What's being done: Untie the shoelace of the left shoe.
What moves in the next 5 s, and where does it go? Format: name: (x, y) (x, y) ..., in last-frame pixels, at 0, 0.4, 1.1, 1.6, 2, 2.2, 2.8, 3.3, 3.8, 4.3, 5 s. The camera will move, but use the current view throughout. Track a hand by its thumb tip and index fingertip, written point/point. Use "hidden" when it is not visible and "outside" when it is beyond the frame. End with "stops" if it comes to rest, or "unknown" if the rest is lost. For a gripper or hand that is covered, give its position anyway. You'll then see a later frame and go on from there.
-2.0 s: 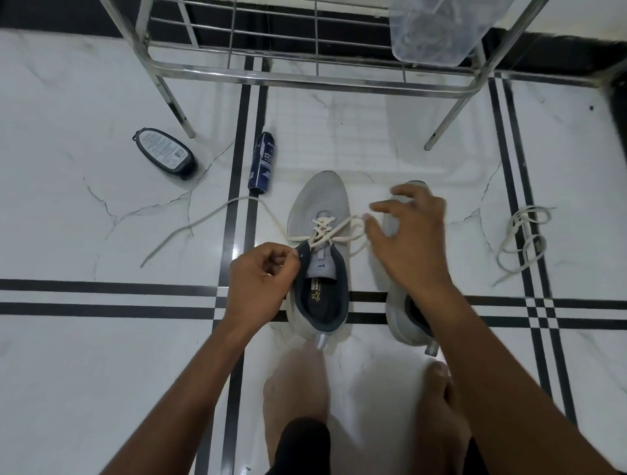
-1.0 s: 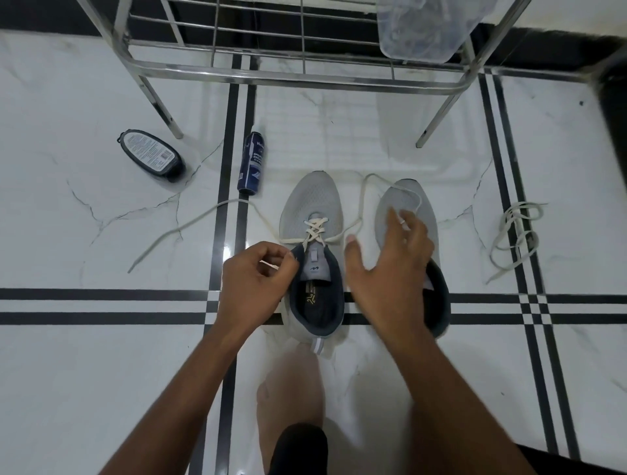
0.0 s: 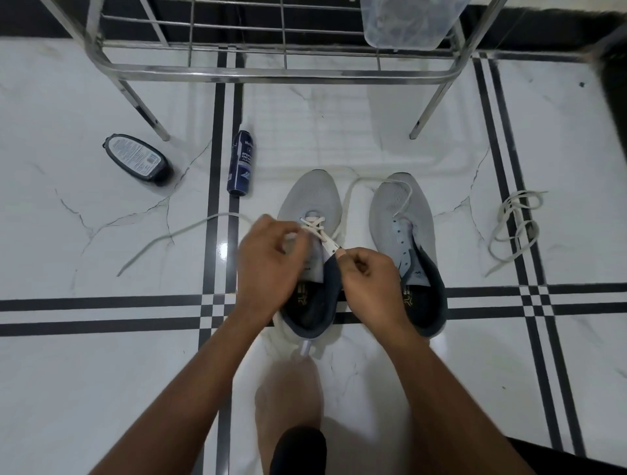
grey sneaker: (312, 255) (308, 262) (312, 260) (311, 260) (311, 258) (314, 260) (312, 261) (320, 259) (324, 261) (319, 262) (313, 262)
off-white shoelace: (313, 227) (313, 232) (312, 230) (311, 229) (281, 228) (302, 230) (308, 235) (321, 233) (331, 235) (326, 234) (312, 234)
left hand: (299, 228)/(299, 236) (318, 246)/(312, 239) (314, 244)/(308, 251) (316, 252)/(308, 257) (247, 238)/(232, 240) (315, 257)/(307, 254) (311, 251)/(308, 240) (303, 265)/(306, 246) (313, 273)/(323, 254) (305, 277)/(311, 262) (304, 278)/(310, 261)
right hand: (341, 250)/(338, 274) (336, 252)/(328, 263) (339, 251)/(332, 267) (339, 252)/(330, 264) (341, 249)/(335, 252) (328, 229)/(322, 221) (315, 236)/(314, 234) (350, 221)/(344, 223) (360, 224)/(352, 226) (373, 213)/(366, 220) (314, 247)/(313, 242)

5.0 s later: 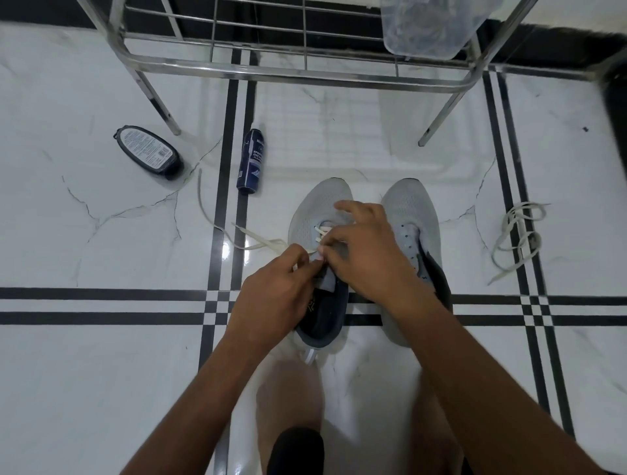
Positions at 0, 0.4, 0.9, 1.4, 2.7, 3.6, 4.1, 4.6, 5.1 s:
grey sneaker: (321, 262) (314, 261) (314, 262) (314, 262) (302, 256) (300, 260) (306, 264) stops
off-white shoelace: (321, 235) (316, 236) (320, 238) (322, 238) (307, 227) (295, 228) (306, 232) (296, 236) (313, 235)
left hand: (311, 278)/(318, 261) (308, 277)/(314, 259) (303, 278)/(312, 258) (303, 277)/(310, 258) (287, 252)/(277, 244) (269, 257)/(270, 247) (302, 240)/(299, 243) (251, 230)/(258, 240) (304, 232)/(298, 235)
right hand: (323, 247)/(321, 243) (323, 242)/(319, 237) (345, 226)/(347, 215) (354, 225)/(360, 216) (381, 213)/(375, 214) (344, 240)/(344, 266) (328, 247)/(321, 258) (342, 251)/(334, 258) (334, 250)/(327, 257)

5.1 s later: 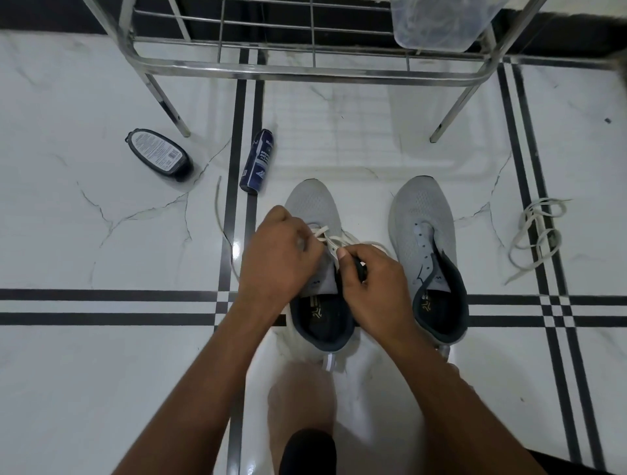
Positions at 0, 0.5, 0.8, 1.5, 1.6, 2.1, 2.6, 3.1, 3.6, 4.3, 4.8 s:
off-white shoelace: (323, 235) (293, 237) (317, 227) (295, 224) (292, 229) (301, 225) (316, 231) (308, 232) (304, 232) (325, 230) (320, 231)
left hand: (314, 232)/(308, 235) (238, 218)/(233, 222) (326, 236)/(319, 246) (315, 229)/(307, 238) (267, 214)/(262, 222) (316, 243)/(312, 250) (301, 244)/(304, 247) stops
right hand: (345, 250)/(338, 257) (348, 251)/(341, 258) (345, 247)/(338, 256) (351, 247)/(345, 256) (357, 247)/(350, 255) (331, 229)/(325, 224) (372, 214)/(369, 201) (324, 243)/(324, 239) (316, 237)/(318, 238) (398, 211)/(405, 199) (335, 235)/(337, 225)

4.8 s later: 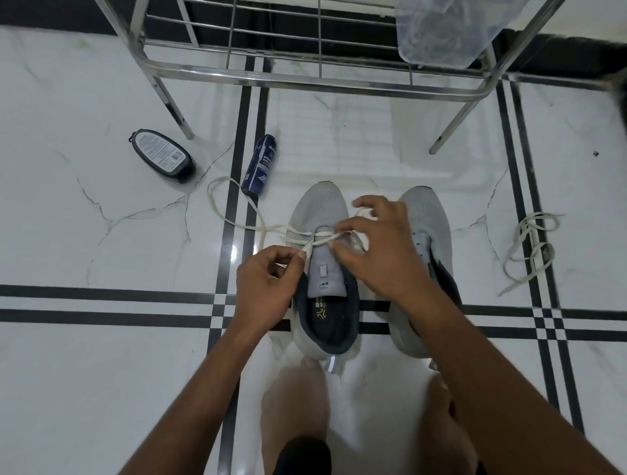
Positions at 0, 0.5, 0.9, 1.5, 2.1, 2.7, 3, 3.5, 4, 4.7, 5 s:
off-white shoelace: (319, 237) (325, 233) (311, 234) (312, 233) (293, 222) (288, 227) (281, 222) (272, 217) (267, 212) (250, 209) (253, 265)
left hand: (300, 253)/(302, 256) (300, 251)/(302, 256) (305, 229)/(307, 229) (312, 233)/(310, 235) (291, 222)/(301, 224) (294, 224)/(300, 228) (305, 217)/(299, 216) (274, 211)/(288, 216) (301, 232)/(305, 230) (289, 282)/(267, 203) (241, 290)/(256, 276)
right hand: (335, 241)/(336, 232) (399, 232)/(420, 215) (301, 271)/(330, 239) (312, 269)/(339, 241) (313, 270)/(339, 243) (313, 270)/(339, 242) (313, 271)/(338, 242) (312, 271)/(337, 243) (305, 266)/(347, 238) (315, 273)/(353, 244) (313, 283)/(351, 247)

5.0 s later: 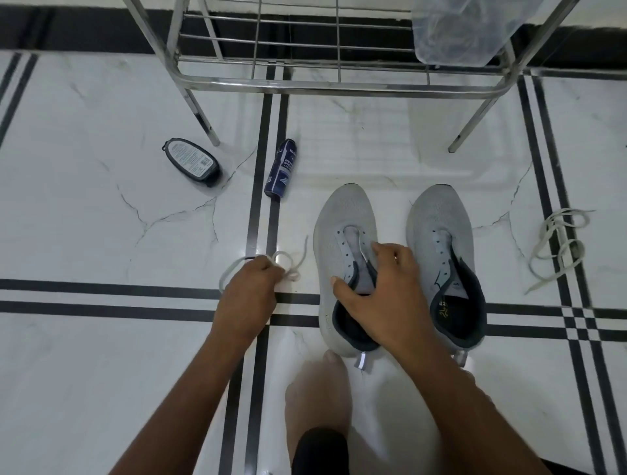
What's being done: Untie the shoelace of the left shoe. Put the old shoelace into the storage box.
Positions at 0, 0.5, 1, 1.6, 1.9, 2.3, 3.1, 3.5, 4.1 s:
grey sneaker: (347, 268) (348, 261) (348, 261) (348, 261) (348, 261) (358, 255) (250, 274) (269, 267) (269, 267)
grey sneaker: (446, 266) (446, 266) (446, 266) (446, 266) (446, 266) (423, 263) (313, 272) (327, 261) (327, 261)
off-white shoelace: (274, 264) (357, 245) (532, 299) (574, 313) (571, 320) stops
clear plastic storage box: (468, 30) (468, 30) (468, 30) (468, 30) (468, 30) (468, 30) (468, 30) (468, 30) (471, 2)
left hand: (264, 288)/(279, 275) (379, 216)/(371, 199) (625, 309)/(625, 272) (573, 314)/(571, 305) (483, 310)/(472, 283) (401, 288)/(373, 241) (280, 295)/(251, 261) (416, 162)/(411, 144) outside
right hand: (334, 279)/(371, 245) (449, 221)/(373, 242) (614, 273)/(579, 274) (615, 309)/outside (497, 275)/(487, 269) (451, 261)/(453, 255) (323, 276)/(342, 261) (480, 137)/(468, 134) outside

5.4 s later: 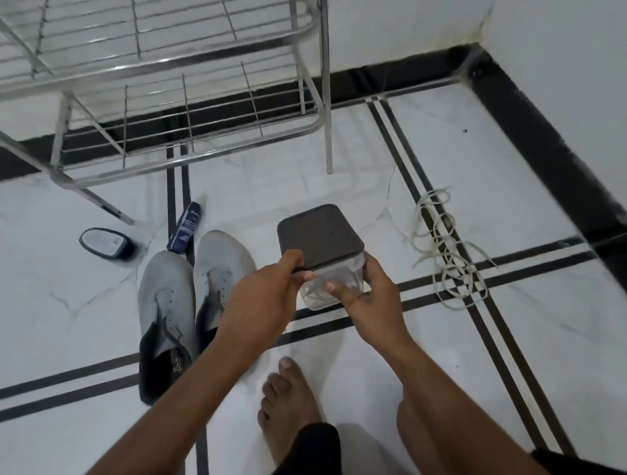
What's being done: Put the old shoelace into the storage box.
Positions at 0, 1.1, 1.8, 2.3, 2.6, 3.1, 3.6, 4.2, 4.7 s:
clear plastic storage box: (329, 274) (343, 246) (339, 225) (302, 226) (297, 218) stops
dark box lid: (319, 237) (267, 188) (293, 234) (298, 232) stops
bundle of white shoelaces: hidden (337, 246) (328, 223) (300, 229) (294, 223) (292, 222) (297, 211) (313, 299) (321, 301)
left hand: (305, 271)/(298, 268) (234, 209)/(244, 223) (284, 265)/(276, 252) (274, 219)/(278, 247) (274, 219)/(285, 248) (256, 243)/(275, 250) (258, 268)/(271, 276) (301, 306)/(305, 298) (304, 325)/(300, 276)
right hand: (324, 279)/(346, 247) (352, 288)/(361, 258) (364, 222)/(364, 241) (341, 216)/(334, 226) (331, 209)/(325, 219) (300, 248)/(285, 214) (298, 207)/(294, 206) (307, 295)/(311, 290) (350, 281)/(349, 276)

